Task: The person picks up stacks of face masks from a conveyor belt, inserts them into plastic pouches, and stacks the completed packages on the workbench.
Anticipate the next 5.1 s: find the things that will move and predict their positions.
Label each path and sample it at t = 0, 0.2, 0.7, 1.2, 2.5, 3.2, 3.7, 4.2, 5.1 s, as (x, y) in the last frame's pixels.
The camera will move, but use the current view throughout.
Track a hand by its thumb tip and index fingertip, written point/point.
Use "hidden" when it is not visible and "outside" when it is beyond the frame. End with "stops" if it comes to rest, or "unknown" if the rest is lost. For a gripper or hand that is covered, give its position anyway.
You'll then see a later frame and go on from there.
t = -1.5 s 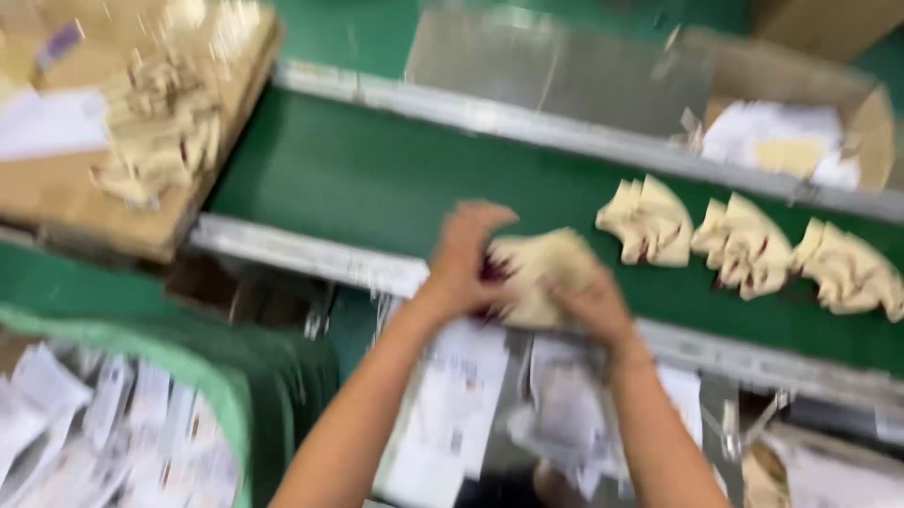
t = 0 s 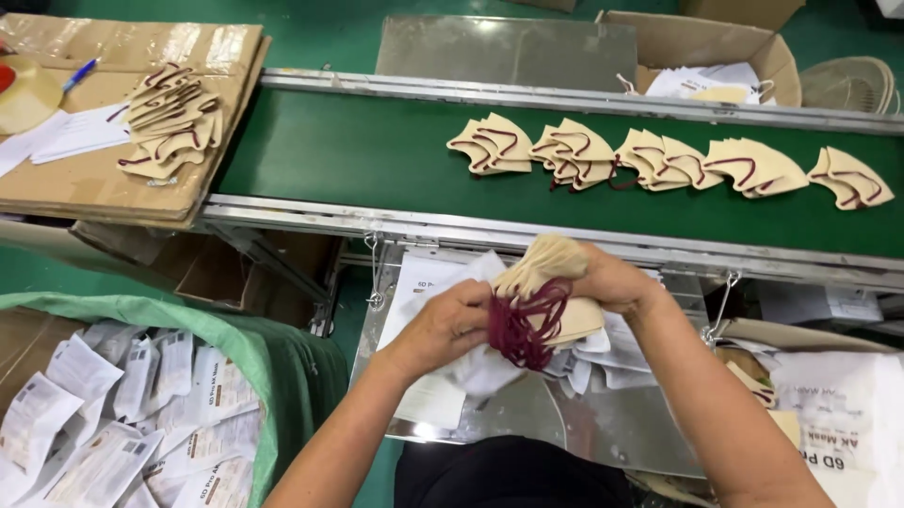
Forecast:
stack of beige face masks: (544, 294) (506, 275) (500, 260) (520, 290) hidden hidden hidden hidden hidden
white plastic mask pouch: (473, 346) (482, 342) (481, 322) (493, 342) (484, 374) (577, 296) (462, 271) hidden hidden
pile of filled white mask pouches: (607, 353) (607, 353) (607, 353) (607, 353) (607, 353) (607, 328) (526, 248) (174, 451) (174, 451)
stack of beige face masks: (575, 152) (575, 152) (575, 152) (575, 152) (575, 152) (575, 152) (575, 152) (575, 152) (430, 38)
left hand: (492, 332)/(498, 320) (500, 335)/(503, 324) (496, 300)/(464, 243) (495, 325)/(476, 295) (481, 323)/(477, 317) (560, 289)/(529, 285) (428, 301)/(382, 279) unknown
right hand: (546, 294)/(522, 258) (507, 283)/(494, 254) (520, 301)/(492, 259) (542, 331)/(522, 315) (484, 336)/(485, 317) (673, 321)/(691, 308) (553, 267)/(548, 216) (369, 312)/(358, 278) (551, 110)/(555, 88)

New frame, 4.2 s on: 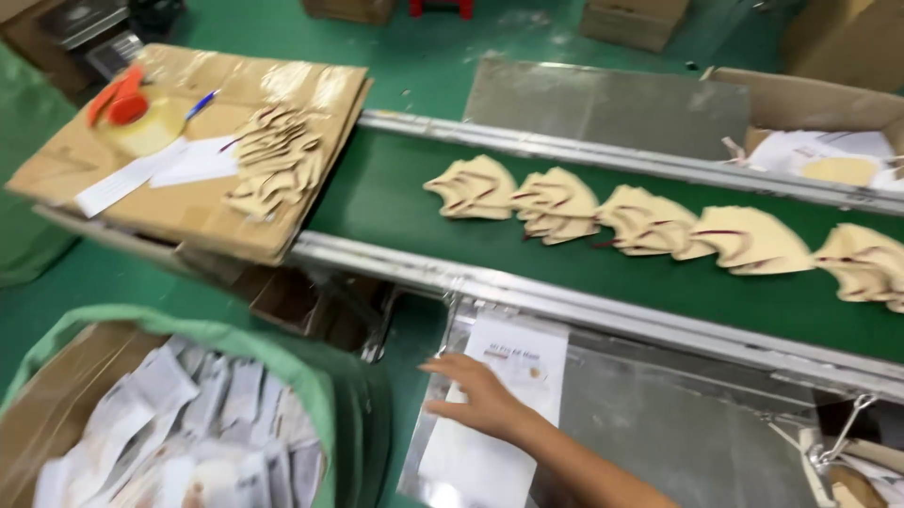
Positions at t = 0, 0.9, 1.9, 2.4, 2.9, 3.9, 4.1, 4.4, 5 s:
stack of beige face masks: (557, 205) (514, 171) (550, 193) (614, 215) (648, 308) (637, 477) (616, 488) (596, 479) (657, 416)
right hand: (428, 418)/(420, 373) (641, 205)/(647, 183) (552, 240)/(576, 177) (587, 249)/(605, 188) (652, 276)/(635, 275) (598, 500)/(628, 431) (578, 504)/(603, 438) (594, 477)/(595, 434) (672, 408)/(675, 386)

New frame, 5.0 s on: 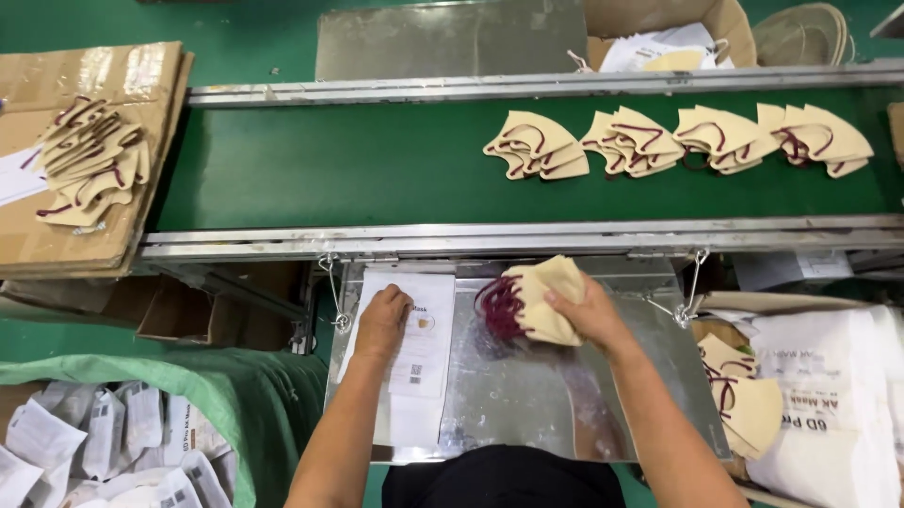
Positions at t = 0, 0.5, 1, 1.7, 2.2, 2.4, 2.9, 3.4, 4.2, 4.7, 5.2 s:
stack of beige face masks: (537, 302) (521, 331) (559, 290) (527, 294) (513, 301) (516, 337) hidden hidden hidden hidden hidden
white plastic mask pouch: (407, 353) (479, 397) (472, 368) (508, 364) (489, 371) (488, 398) (513, 371) (491, 350) (487, 346) (549, 317) (583, 313)
stack of beige face masks: (633, 143) (633, 143) (633, 143) (633, 143) (633, 143) (633, 143) (633, 143) (633, 143) (633, 143) (633, 143) (473, 64)
left hand: (409, 307)/(409, 302) (488, 361)/(483, 342) (493, 346)/(488, 332) (521, 351)/(520, 341) (505, 337)/(478, 294) (508, 366)/(486, 340) (535, 353)/(514, 327) (494, 325)/(490, 325) (492, 298)/(485, 296) (524, 265)/(511, 256) (371, 124)/(356, 122)
right hand: (552, 292)/(554, 273) (506, 353)/(499, 315) (556, 315)/(560, 276) (533, 316)/(513, 276) (538, 337)/(513, 303) (535, 361)/(517, 344) (544, 352)/(526, 343) (508, 333)/(501, 311) (511, 341)/(510, 332) (630, 234)/(646, 228) (536, 119)/(550, 104)

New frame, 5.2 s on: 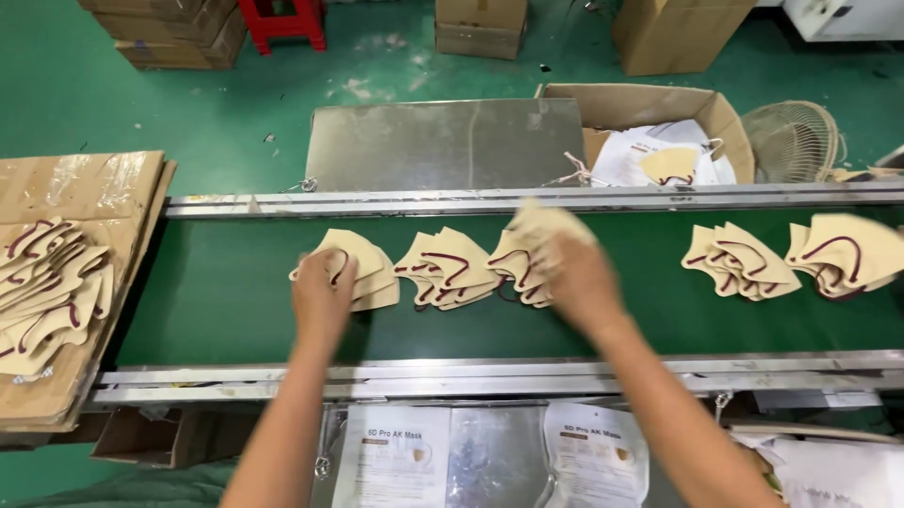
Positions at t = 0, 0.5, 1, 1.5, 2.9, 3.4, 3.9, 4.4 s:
stack of beige face masks: (480, 264) (420, 264) (459, 330) (464, 329) outside outside outside outside
white plastic mask pouch: (395, 459) (395, 459) (395, 459) (395, 459) (395, 459) (395, 459) (397, 498) outside
left hand: (360, 265)/(343, 257) (378, 277)/(343, 271) (460, 318)/(446, 263) (470, 344)/(455, 273) outside outside (388, 474)/(383, 461) outside
right hand: (547, 262)/(561, 244) (457, 278)/(457, 246) (491, 337)/(526, 245) (466, 340)/(488, 235) outside outside (529, 504)/(519, 463) outside/(491, 485)

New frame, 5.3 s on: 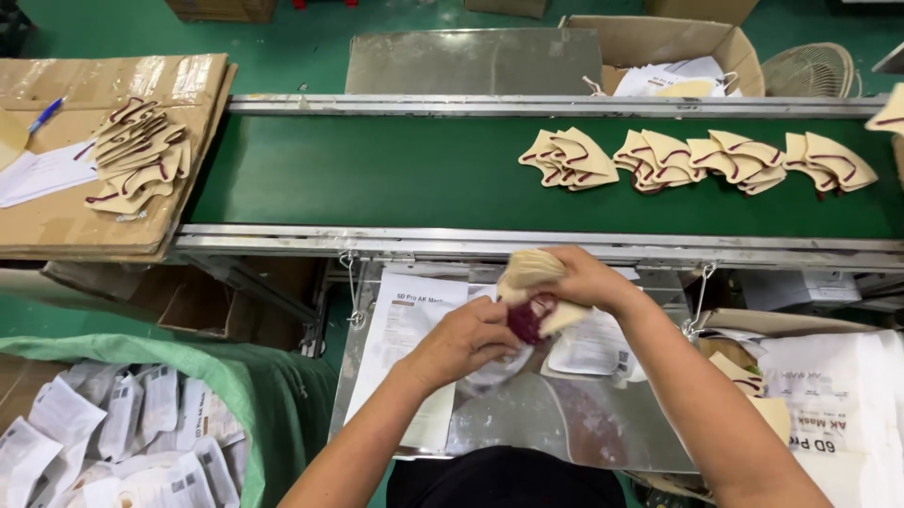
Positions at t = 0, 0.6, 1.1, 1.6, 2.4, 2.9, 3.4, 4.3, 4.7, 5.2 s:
stack of beige face masks: (537, 294) (516, 276) (530, 332) hidden hidden hidden hidden hidden hidden hidden
white plastic mask pouch: (494, 360) (499, 340) (498, 382) (500, 381) (498, 365) (544, 342) stops
stack of beige face masks: (658, 159) (658, 159) (658, 159) (658, 159) (658, 159) (524, 134) (507, 150) (472, 150) (500, 160) (541, 158)
left hand: (507, 353)/(513, 343) (517, 326)/(493, 279) (512, 346)/(497, 312) (514, 330)/(508, 329) (489, 303)/(487, 304) (485, 119)/(446, 120) (498, 153)/(490, 150) (462, 164)/(448, 155) (491, 149)/(478, 154) (533, 149)/(522, 153)
right hand: (528, 292)/(515, 271) (535, 320)/(508, 277) (541, 357)/(531, 345) (530, 351)/(520, 351) (547, 363)/(547, 361) (544, 153)/(562, 137) (512, 171)/(518, 146) (481, 168)/(485, 151) (543, 143)/(544, 139) (610, 142)/(609, 137)

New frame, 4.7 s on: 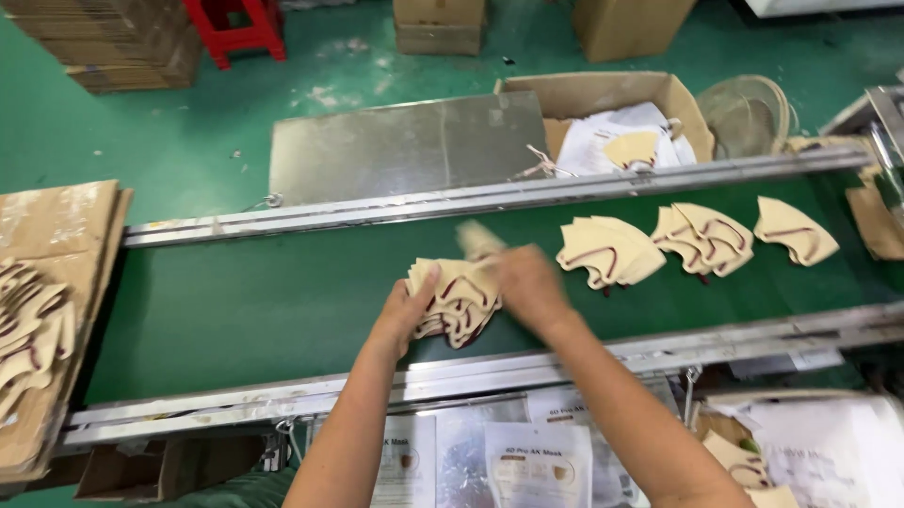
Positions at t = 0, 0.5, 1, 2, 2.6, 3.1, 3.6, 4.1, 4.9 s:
stack of beige face masks: (455, 298) (526, 287) (551, 331) (502, 307) (448, 390) (392, 409) outside outside hidden
white plastic mask pouch: (401, 463) (401, 463) (401, 463) (401, 463) (401, 463) (401, 463) (397, 506) outside (460, 487)
left hand: (443, 283)/(427, 282) (492, 283)/(480, 279) (522, 335)/(502, 264) (393, 320)/(381, 302) (485, 352)/(478, 285) (442, 357)/(430, 288) (378, 491)/(368, 473) outside outside
right hand: (504, 271)/(504, 264) (582, 257)/(580, 248) (510, 347)/(536, 244) (521, 277)/(523, 261) (476, 359)/(488, 282) (435, 361)/(445, 298) (490, 414)/(487, 364) outside/(461, 484) outside

